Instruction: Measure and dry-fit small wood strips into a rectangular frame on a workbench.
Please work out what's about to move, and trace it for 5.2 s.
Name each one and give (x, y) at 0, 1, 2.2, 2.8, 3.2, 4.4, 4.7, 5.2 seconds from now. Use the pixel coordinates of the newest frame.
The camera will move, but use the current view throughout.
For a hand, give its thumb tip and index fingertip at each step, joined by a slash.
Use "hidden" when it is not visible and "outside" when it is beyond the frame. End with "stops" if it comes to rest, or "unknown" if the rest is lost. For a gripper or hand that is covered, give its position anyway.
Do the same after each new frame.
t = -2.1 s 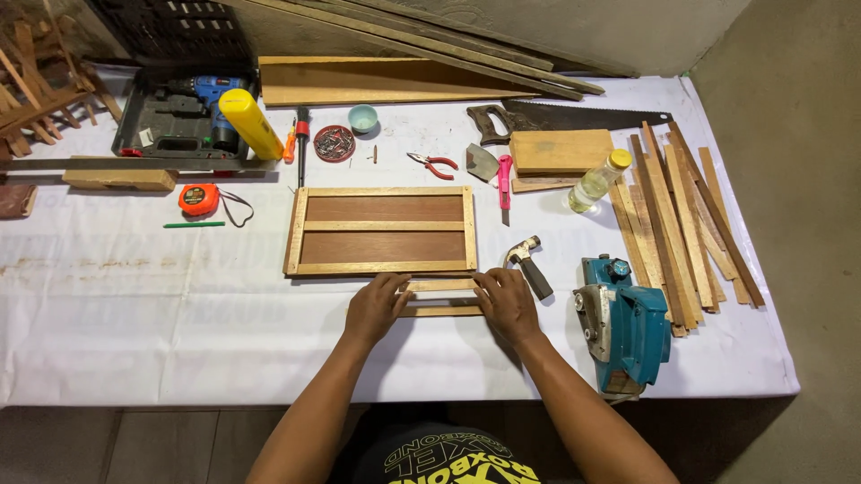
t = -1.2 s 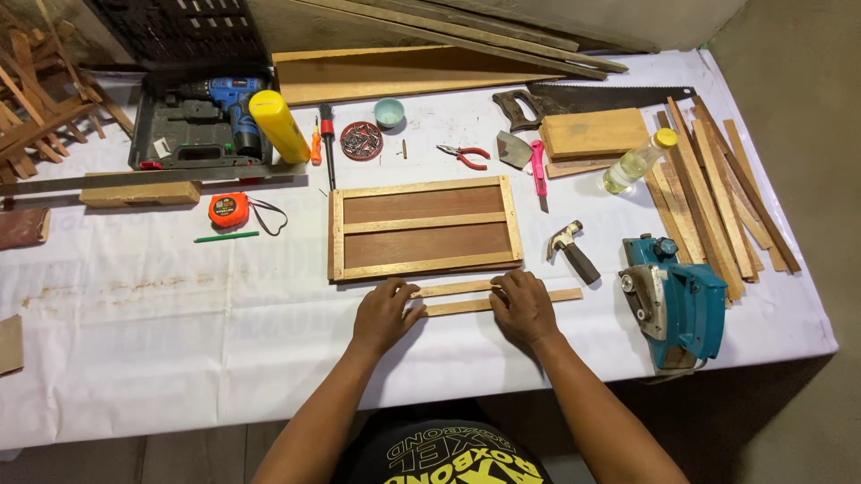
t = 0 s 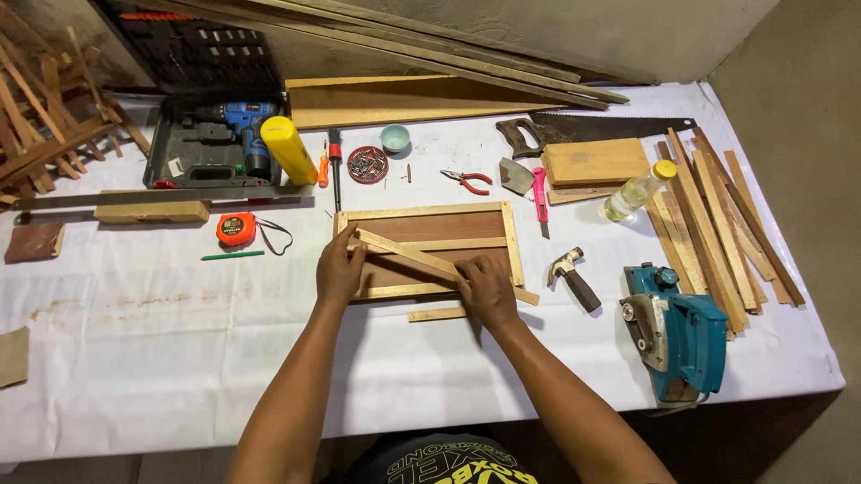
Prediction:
long wood strip: (441, 268) (432, 245) (430, 247) (426, 256) (460, 308) (493, 327) stops
short wood strip: (451, 313) (451, 313) (451, 313) (451, 313) hidden (441, 288) (407, 249) (407, 249)
left hand: (365, 244)/(355, 222) (369, 239)/(354, 216) (433, 274)/(425, 246) (416, 264)/(420, 251) (450, 316)/(450, 304) (419, 292)/(416, 277) (401, 253)/(389, 235) (402, 259)/(397, 247)
right hand: (456, 277)/(459, 263) (438, 254)/(441, 241) (437, 256)/(441, 245) (440, 267)/(442, 254) (474, 314)/(474, 303) (459, 301)/(464, 291) (412, 284)/(424, 274) (400, 282)/(416, 278)

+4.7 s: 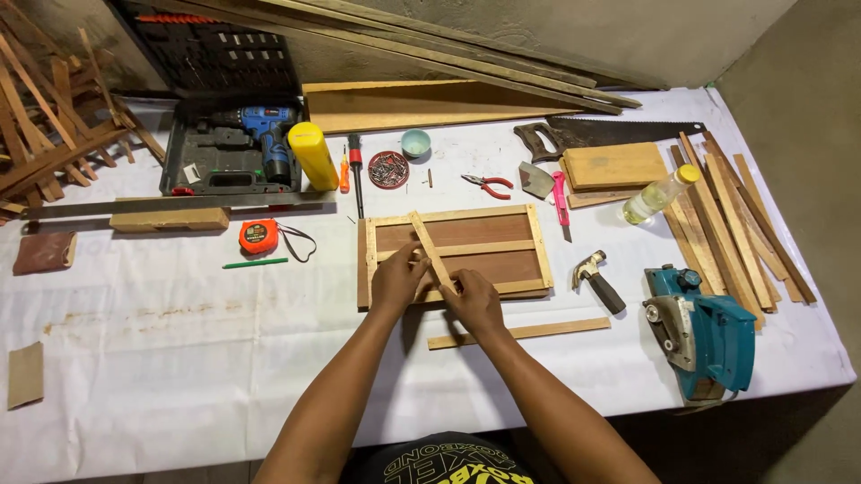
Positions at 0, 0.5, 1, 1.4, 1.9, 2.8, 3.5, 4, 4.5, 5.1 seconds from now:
left hand: (429, 257)/(415, 239) (427, 263)/(420, 251) (426, 262)/(418, 251) (423, 262)/(415, 251) (422, 262)/(415, 252) (430, 262)/(424, 253) (428, 263)/(421, 252) (428, 263)/(421, 253) (425, 264)/(417, 253) (428, 304)/(424, 287)
right hand: (441, 288)/(451, 278) (426, 286)/(442, 282) (426, 282)/(442, 280) (422, 284)/(439, 283) (422, 285)/(438, 282) (430, 282)/(444, 281) (428, 282)/(443, 281) (428, 283)/(443, 281) (430, 278)/(443, 276) (445, 305)/(448, 286)

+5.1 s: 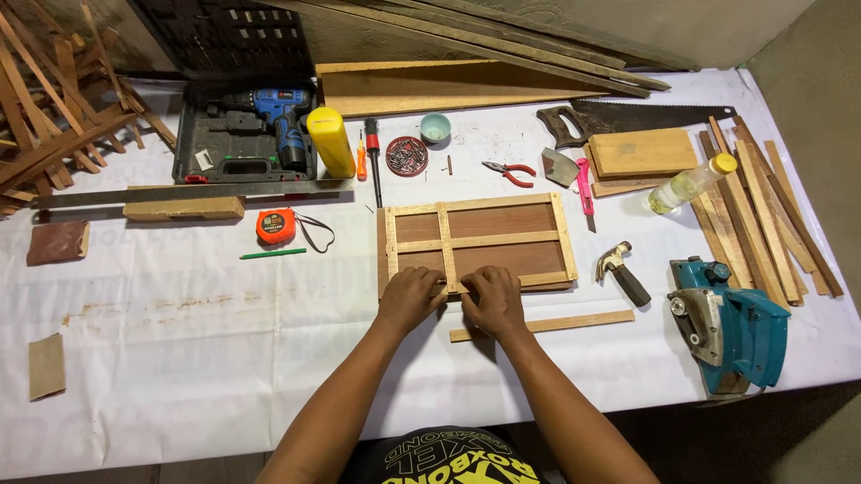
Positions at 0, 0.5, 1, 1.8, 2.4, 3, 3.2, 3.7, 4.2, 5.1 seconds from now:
orange tape measure: (276, 226) (276, 226) (276, 226) (276, 226) (276, 226) (276, 226) (276, 226) (244, 224) (262, 231) (422, 252)
left hand: (446, 297)/(441, 279) (439, 298)/(432, 288) (437, 300)/(432, 287) (440, 298)/(432, 287) (442, 293)/(434, 282) (405, 279)/(399, 273) (355, 269)/(351, 263) (267, 237)/(262, 225) (278, 237)/(287, 233) (406, 255)/(412, 253)
right hand: (463, 298)/(466, 279) (455, 296)/(459, 283) (452, 299)/(456, 283) (450, 299)/(456, 284) (453, 290)/(458, 278) (412, 285)/(413, 273) (360, 276)/(363, 263) (269, 250)/(271, 209) (272, 246)/(275, 221) (407, 264)/(419, 244)

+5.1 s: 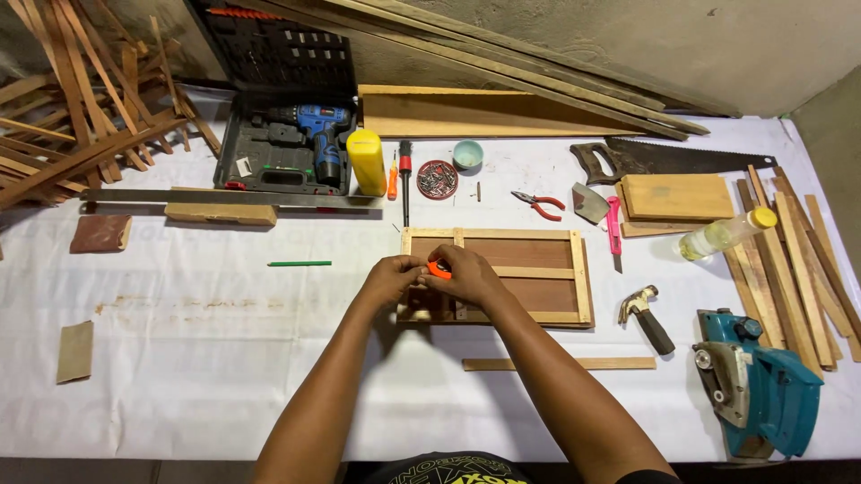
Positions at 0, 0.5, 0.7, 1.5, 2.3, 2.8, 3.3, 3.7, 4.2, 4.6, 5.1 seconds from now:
orange tape measure: (439, 270) (497, 237) (505, 229) (498, 229) (454, 275) (513, 266) (495, 264) (490, 265) (483, 266) (463, 299) (496, 310)
left hand: (423, 270)/(428, 268) (431, 236)/(431, 238) (419, 231)/(417, 234) (408, 229)/(406, 232) (434, 273)/(429, 277) (400, 263)/(400, 264) (407, 262)/(406, 264) (408, 263)/(407, 265) (407, 263)/(405, 266) (421, 302)/(418, 306) (403, 306)/(399, 309)
right hand: (422, 280)/(436, 261) (485, 239)/(485, 234) (495, 231)/(496, 230) (490, 229)/(494, 229) (443, 279)/(448, 274) (505, 266)/(508, 263) (489, 266)/(488, 263) (484, 265)/(485, 263) (479, 267)/(479, 265) (451, 304)/(455, 301) (490, 310)/(494, 309)

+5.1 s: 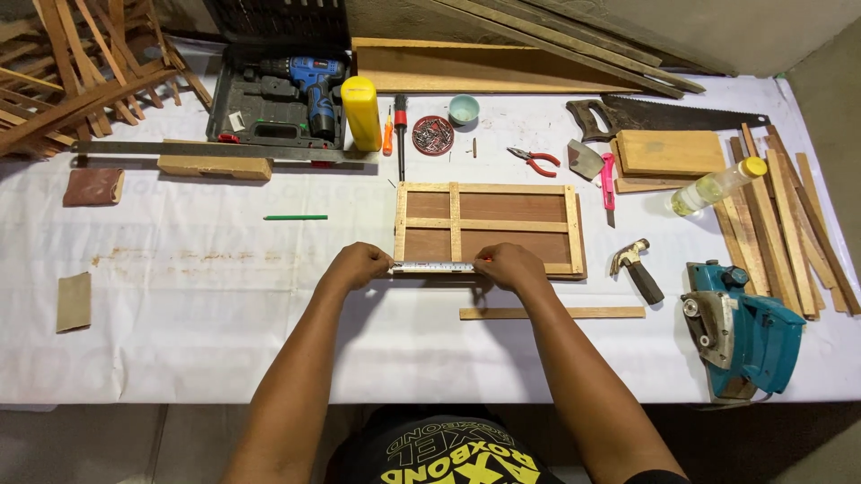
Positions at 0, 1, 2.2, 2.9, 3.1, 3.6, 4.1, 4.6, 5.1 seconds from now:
short wood strip: (455, 226) (455, 226) (430, 224) (445, 224) stops
orange tape measure: (482, 265) (354, 258) (287, 253) stops
left hand: (391, 262)/(388, 266) (346, 250)/(347, 247) (398, 236)/(397, 223) (446, 234)/(442, 214) (444, 235)/(440, 214) (444, 233)/(441, 214) (445, 234)/(441, 214) (445, 233)/(441, 215) (442, 217)/(436, 201)
right hand: (475, 263)/(479, 264) (339, 271)/(356, 250) (424, 218)/(426, 210) (452, 229)/(452, 214) (449, 230)/(451, 216) (450, 229)/(451, 216) (449, 230)/(453, 215) (449, 229)/(451, 214) (456, 214)/(458, 202)

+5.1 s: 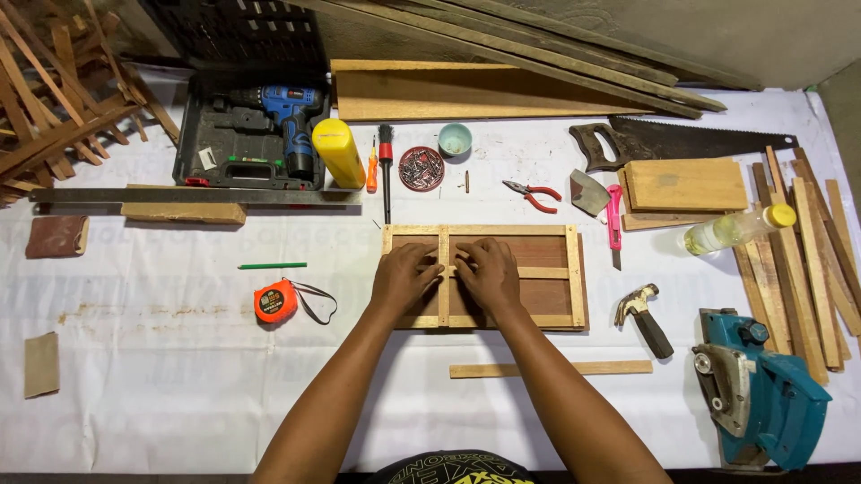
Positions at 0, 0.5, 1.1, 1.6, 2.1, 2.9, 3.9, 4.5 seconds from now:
left hand: (441, 267)/(436, 247) (425, 180)/(421, 167) (424, 173)/(420, 169) (418, 167)/(419, 159) (418, 166)/(417, 155) (446, 239)/(439, 217) stops
right hand: (458, 261)/(460, 246) (437, 182)/(440, 174) (429, 170)/(432, 167) (431, 166)/(434, 166) (431, 167)/(431, 161) (467, 219)/(471, 216) (449, 227)/(453, 225) (445, 226)/(449, 222)

